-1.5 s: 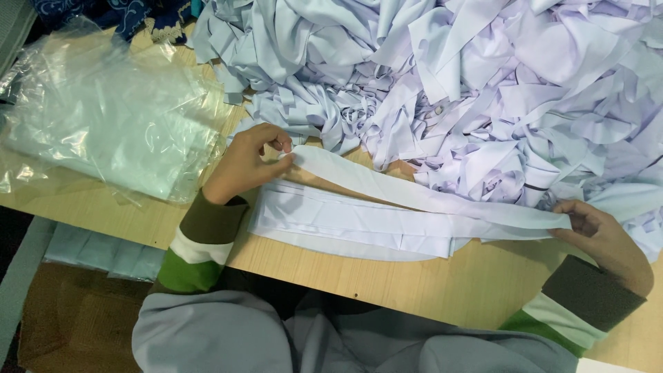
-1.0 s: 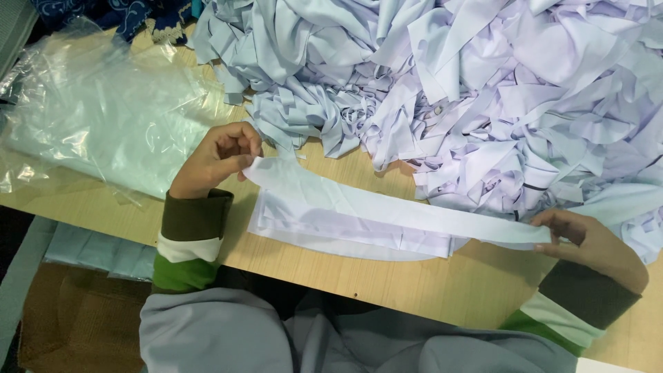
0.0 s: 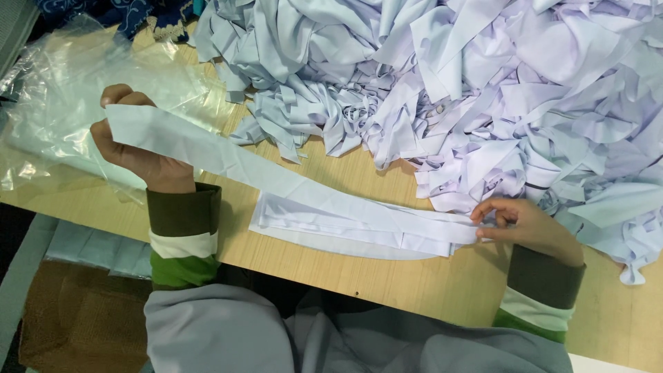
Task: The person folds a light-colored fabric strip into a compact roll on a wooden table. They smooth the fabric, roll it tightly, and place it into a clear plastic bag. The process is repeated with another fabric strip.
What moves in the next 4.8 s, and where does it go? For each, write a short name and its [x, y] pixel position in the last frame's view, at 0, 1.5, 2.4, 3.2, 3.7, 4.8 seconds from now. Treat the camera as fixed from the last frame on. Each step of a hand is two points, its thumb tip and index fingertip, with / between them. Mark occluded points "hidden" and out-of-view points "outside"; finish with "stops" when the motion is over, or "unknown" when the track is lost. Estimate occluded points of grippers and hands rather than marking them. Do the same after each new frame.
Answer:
long pale lavender fabric strip: [290, 186] [300, 198] [295, 190] [331, 214] [332, 216] [335, 227]
left hand: [104, 125]/[107, 110] [169, 132]/[162, 126] [334, 226]/[350, 217] [298, 187]/[294, 169] [290, 197]/[282, 187] [282, 203]/[281, 190]
right hand: [477, 234]/[473, 225] [466, 234]/[473, 233] [369, 271]/[351, 226] [382, 243]/[383, 237] [393, 234]/[383, 225] [394, 251]/[387, 240]

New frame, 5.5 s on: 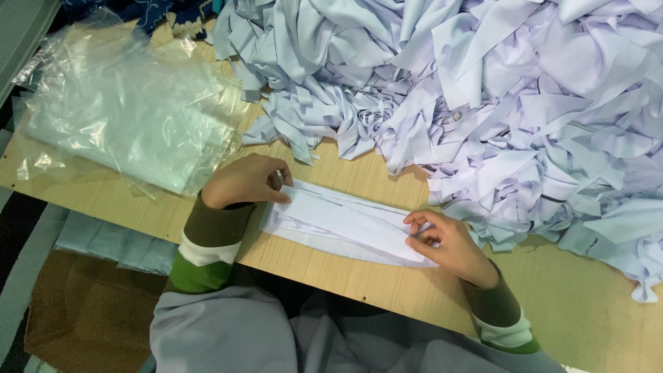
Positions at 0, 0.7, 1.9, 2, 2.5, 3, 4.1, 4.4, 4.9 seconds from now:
long pale lavender fabric strip: [347, 224] [346, 223] [343, 226] [345, 227] [362, 231] [363, 232] hidden hidden hidden
bundle of layered lavender fabric strips: [368, 231] [367, 230] [357, 238] [356, 240] [368, 242] stops
left hand: [287, 201]/[286, 187] [289, 201]/[282, 186] [293, 212]/[272, 193] [293, 208]/[278, 193] [333, 217]/[321, 202] [329, 213]/[314, 200] [329, 218]/[314, 207] [316, 213]/[300, 202] [324, 217]/[321, 209]
right hand: [411, 242]/[406, 223] [403, 245]/[401, 228] [401, 246]/[401, 231] [400, 247]/[402, 230] [399, 246]/[401, 231] [399, 246]/[400, 231] [396, 247]/[397, 232] [396, 246]/[395, 229] [355, 256]/[348, 233]

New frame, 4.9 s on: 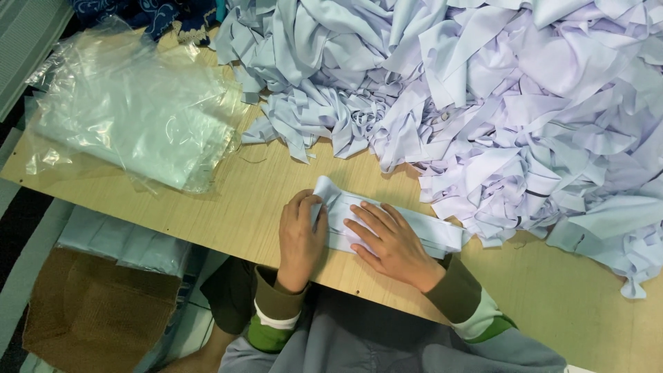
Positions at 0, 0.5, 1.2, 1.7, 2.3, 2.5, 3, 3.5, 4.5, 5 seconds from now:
bundle of layered lavender fabric strips: [363, 221] [346, 218] [335, 217] stops
left hand: [322, 209]/[319, 200] [319, 207]/[299, 193] [301, 215]/[289, 205] [316, 225]/[316, 208] [314, 223]/[323, 206] [322, 226]/[325, 208] [329, 219]/[302, 210] [315, 221]/[297, 203] [335, 237]/[322, 211] [332, 235]/[319, 218]
right hand: [351, 245]/[344, 222] [332, 233]/[320, 202] [330, 245]/[324, 208] [332, 245]/[326, 210] [333, 244]/[329, 206] [333, 244]/[329, 212] [331, 249]/[327, 222] [330, 255]/[321, 216] [343, 231]/[346, 214] [339, 226]/[343, 217]

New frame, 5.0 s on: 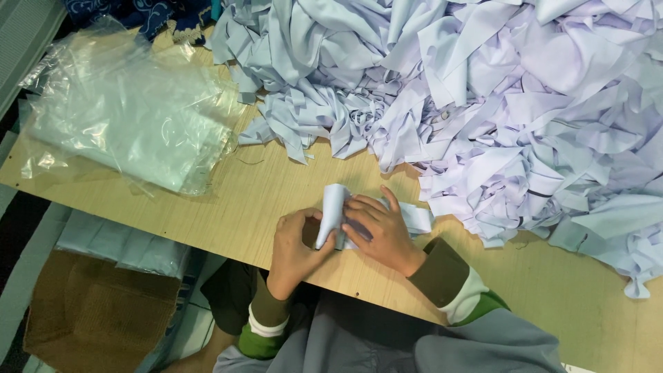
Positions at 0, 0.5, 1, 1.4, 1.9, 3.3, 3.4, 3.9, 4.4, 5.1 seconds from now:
bundle of layered lavender fabric strips: [338, 217] [338, 215] [343, 216] [341, 215] [338, 209] [328, 211] [331, 214] [333, 216] [317, 208] [311, 206]
left hand: [335, 233]/[321, 217] [340, 243]/[342, 218] [349, 256]/[348, 220] [342, 229]/[324, 216] [346, 241]/[332, 206] [332, 226]/[313, 200] [329, 229]/[317, 204] [337, 232]/[322, 211] [319, 215]/[291, 198] [315, 208]/[294, 196]
right hand: [341, 225]/[345, 215] [352, 225]/[351, 220] [349, 225]/[353, 212] [350, 224]/[357, 218] [352, 230]/[352, 212] [340, 234]/[341, 215] [348, 226]/[348, 199] [349, 206]/[347, 182] [343, 217]/[348, 195] [355, 223]/[337, 213]

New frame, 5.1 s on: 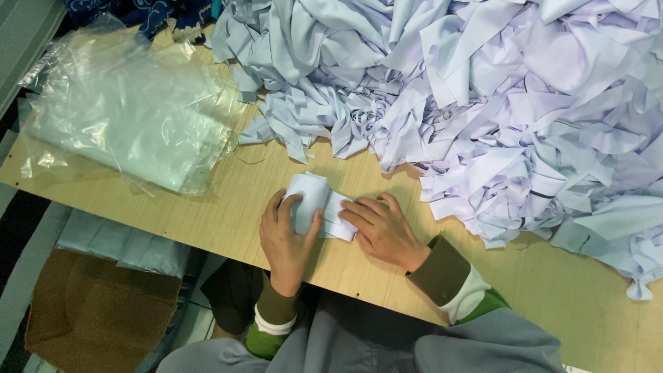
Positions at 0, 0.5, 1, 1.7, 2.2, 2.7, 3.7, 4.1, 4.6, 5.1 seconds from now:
bundle of layered lavender fabric strips: [314, 206] [324, 207] [333, 212] [332, 213] [338, 219] [345, 217] [377, 174] [370, 189] [377, 182] [373, 176]
left hand: [318, 208]/[297, 196] [334, 221]/[326, 209] [320, 232]/[333, 227] [345, 225]/[311, 203] [350, 235]/[324, 203] [343, 235]/[337, 199] [379, 190]/[378, 170] [365, 188]/[370, 178] [348, 154]/[371, 168] [376, 186]/[377, 164]
right hand: [359, 224]/[340, 214] [347, 232]/[341, 215] [356, 217]/[352, 193] [345, 222]/[347, 197] [349, 222]/[345, 195] [354, 229]/[356, 201] [381, 193]/[388, 176] [387, 202]/[380, 179] [394, 202]/[385, 183] [385, 211]/[410, 153]

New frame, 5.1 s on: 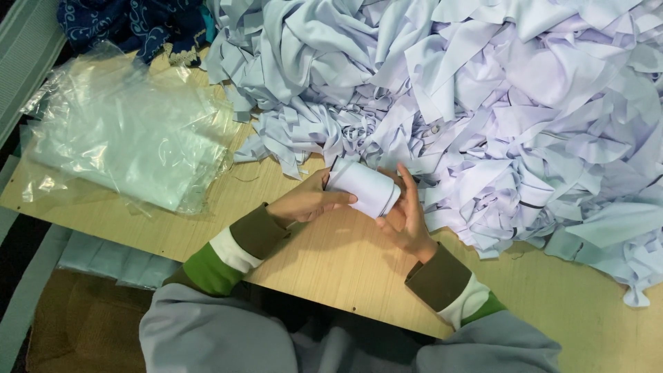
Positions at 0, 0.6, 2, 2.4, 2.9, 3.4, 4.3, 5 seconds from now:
bundle of layered lavender fabric strips: [363, 189] [365, 189] [364, 204] [370, 205] [366, 203] [360, 198] [407, 217] [407, 217]
left hand: [364, 199]/[366, 177] [364, 208]/[365, 181] [358, 226]/[370, 182] [357, 230]/[376, 192] [368, 227]/[370, 185] [365, 211]/[362, 189] [266, 163]/[259, 142] [285, 174]/[283, 164]
right hand: [376, 224]/[399, 165] [370, 206]/[379, 180] [374, 213]/[388, 186] [376, 213]/[382, 182] [376, 210]/[387, 177] [361, 234]/[365, 220] [294, 163]/[287, 139] [291, 165]/[285, 139]

